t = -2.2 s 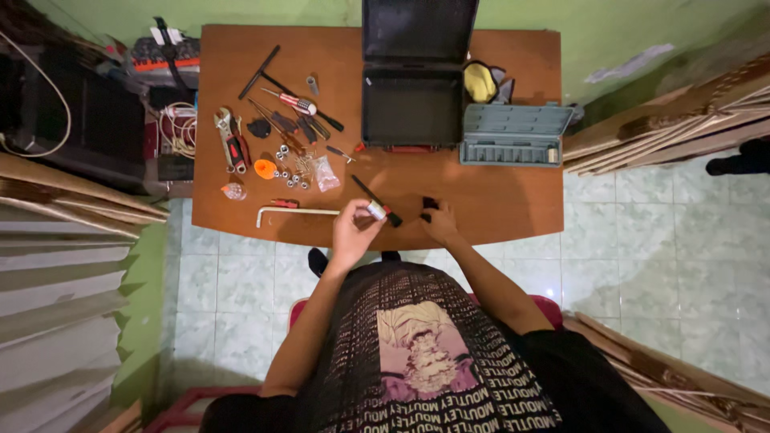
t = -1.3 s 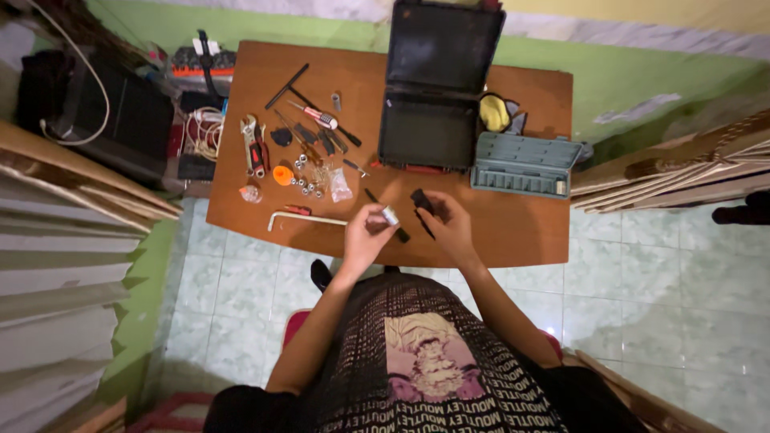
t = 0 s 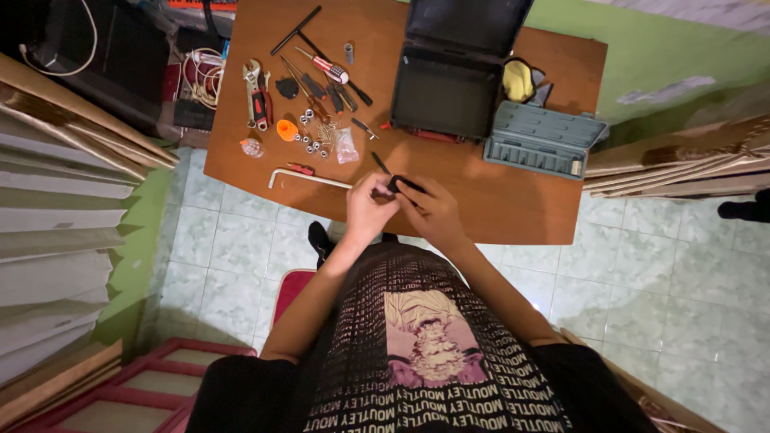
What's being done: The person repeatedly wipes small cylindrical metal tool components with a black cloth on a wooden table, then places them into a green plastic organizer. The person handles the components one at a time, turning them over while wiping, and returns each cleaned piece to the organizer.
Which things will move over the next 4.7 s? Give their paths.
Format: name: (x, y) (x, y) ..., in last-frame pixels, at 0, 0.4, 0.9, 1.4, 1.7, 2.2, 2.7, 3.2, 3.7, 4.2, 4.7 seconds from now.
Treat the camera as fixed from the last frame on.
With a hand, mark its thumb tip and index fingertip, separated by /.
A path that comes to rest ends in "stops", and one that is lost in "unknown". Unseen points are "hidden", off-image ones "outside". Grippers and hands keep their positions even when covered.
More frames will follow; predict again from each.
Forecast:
silver metal socket: (392, 185) (399, 185) (396, 190) (398, 188) (394, 188) (391, 186) (395, 187) (398, 187) (402, 187) (407, 191) (407, 192)
small black cloth: (403, 185) (411, 182) (403, 185) (403, 180) (397, 182) (395, 183) (395, 185) (397, 183) (420, 193) (419, 197) (418, 202)
left hand: (397, 197)/(390, 183) (405, 201)/(396, 182) (395, 198)/(394, 191) (395, 198)/(394, 188) (391, 195)/(391, 183) (387, 197)/(391, 188) (383, 213)/(391, 194) (391, 200)/(392, 190) stops
right hand: (400, 197)/(400, 181) (409, 187)/(405, 174) (407, 193)/(405, 176) (405, 194)/(404, 174) (402, 202)/(401, 182) (400, 207)/(399, 180) (399, 211)/(397, 184) (404, 207)/(402, 178) (416, 192)/(411, 178) (411, 196)/(405, 183) (411, 198)/(406, 181)

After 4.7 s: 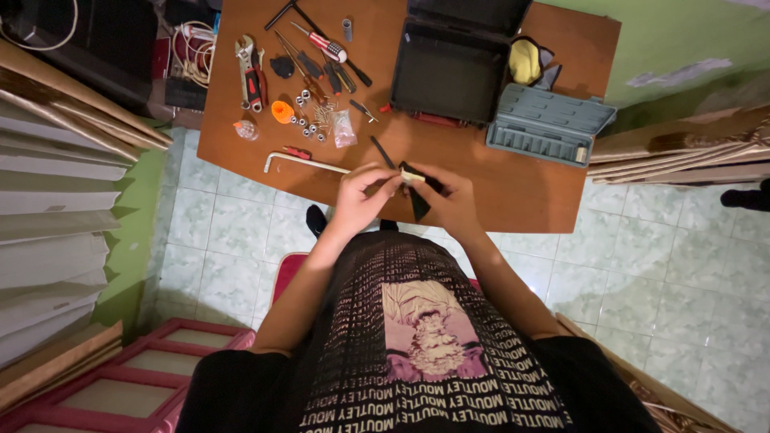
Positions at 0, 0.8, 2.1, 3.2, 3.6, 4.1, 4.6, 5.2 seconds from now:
silver metal socket: (410, 176) (408, 172) (420, 156) (417, 167) (414, 171) (417, 175) (404, 170) (408, 175)
small black cloth: (421, 186) (427, 168) (419, 163) (420, 158) (424, 159) (425, 166) (425, 181) (418, 182)
left hand: (398, 182)/(400, 175) (404, 180)/(407, 174) (394, 169)/(399, 176) (407, 175)/(411, 167) (404, 172)/(414, 173) (408, 178)/(410, 166) (407, 183)/(409, 159) (413, 192)/(411, 166)
right hand: (414, 182)/(409, 165) (420, 179)/(420, 162) (421, 191)/(413, 171) (425, 182)/(428, 172) (422, 187)/(427, 177) (424, 194)/(426, 184) (436, 183)/(433, 170) (426, 189)/(421, 172)

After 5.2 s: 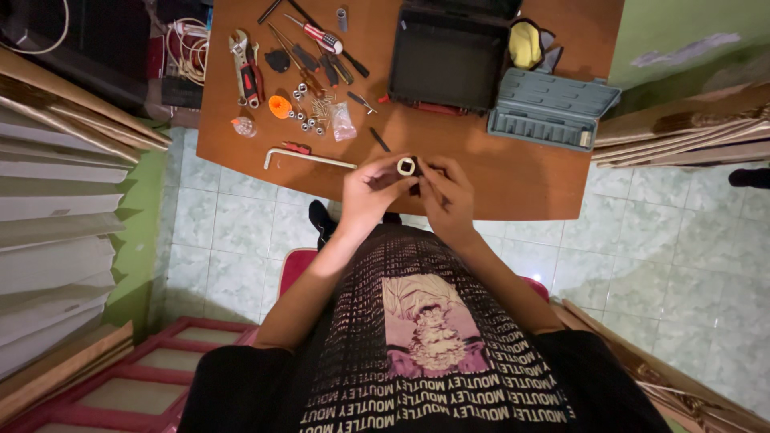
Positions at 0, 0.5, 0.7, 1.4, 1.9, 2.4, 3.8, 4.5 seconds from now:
small black cloth: (416, 172) (408, 161) (406, 160) (427, 175) (410, 153) (402, 154) (415, 167) (429, 170)
left hand: (411, 182)/(409, 156) (398, 182)/(402, 159) (403, 183)/(407, 159) (409, 180)/(404, 158) (397, 176)/(395, 156) (398, 180)/(397, 156) (401, 181)/(405, 165) (410, 182)/(404, 159)
right hand: (424, 180)/(419, 162) (409, 187)/(414, 169) (412, 186)/(416, 171) (436, 167)/(436, 162) (412, 188)/(419, 182) (407, 188)/(420, 170) (411, 184)/(412, 174) (440, 164)/(436, 156)

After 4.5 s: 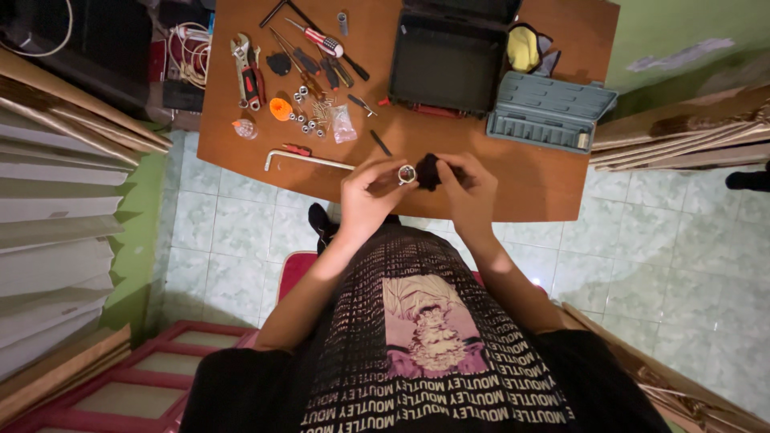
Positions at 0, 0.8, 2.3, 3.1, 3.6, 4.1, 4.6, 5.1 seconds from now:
silver metal socket: (407, 174) (407, 174) (400, 189) (405, 181) (407, 191) (405, 209) (421, 219) (498, 214)
small black cloth: (428, 172) (408, 144) (422, 189) (431, 182) stops
left hand: (410, 184)/(404, 162) (399, 169)/(406, 155) (393, 190)/(391, 190) (397, 188)/(400, 189) (399, 204)/(402, 199) (397, 221)/(399, 217) (409, 244)/(409, 204) (493, 226)/(500, 200)
right hand: (439, 166)/(435, 159) (411, 187)/(416, 164) (434, 184)/(439, 171) (399, 202)/(418, 182) (404, 208)/(417, 192) (401, 224)/(412, 204) (420, 233)/(424, 211) (496, 228)/(501, 206)

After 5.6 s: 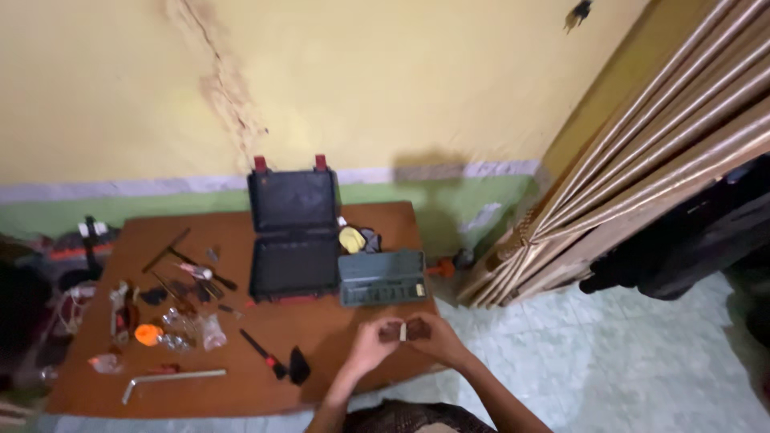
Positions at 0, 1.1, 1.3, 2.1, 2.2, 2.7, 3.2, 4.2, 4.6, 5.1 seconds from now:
silver metal socket: (403, 331) (403, 292) (402, 291) (403, 295) (403, 295) (404, 297) (403, 298) (401, 283) stops
left hand: (397, 341)/(401, 322) (413, 332)/(392, 298) (417, 335)/(395, 301) (422, 336)/(400, 303) (421, 336)/(400, 303) (420, 336)/(400, 303) (419, 338)/(400, 304) (382, 365)/(359, 345) (339, 420)/(314, 399) outside
right hand: (410, 342)/(405, 324) (404, 299)/(404, 287) (398, 300)/(402, 288) (400, 302)/(402, 293) (400, 302)/(402, 294) (403, 305)/(403, 294) (402, 305)/(402, 294) (384, 340)/(381, 327) (336, 378)/(334, 364) (268, 422)/(268, 407)

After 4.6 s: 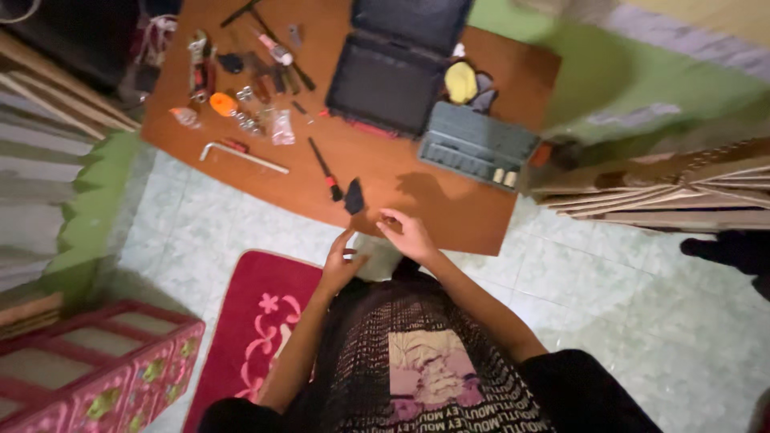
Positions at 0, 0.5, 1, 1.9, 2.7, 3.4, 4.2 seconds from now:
small black cloth: (354, 197) (354, 197) (354, 197) (343, 173) (246, 156) (216, 140) (206, 121)
left hand: (367, 257)/(353, 228) (287, 256)/(273, 228) (265, 251)/(256, 226) (279, 207)/(273, 185) (238, 158)/(238, 139) (207, 142)/(206, 138) (210, 129)/(206, 127)
right hand: (380, 226)/(384, 212) (308, 227)/(312, 214) (294, 212)/(306, 195) (327, 188)/(341, 176) (259, 157)/(258, 155) (253, 139)/(254, 133) (267, 83)/(264, 64)

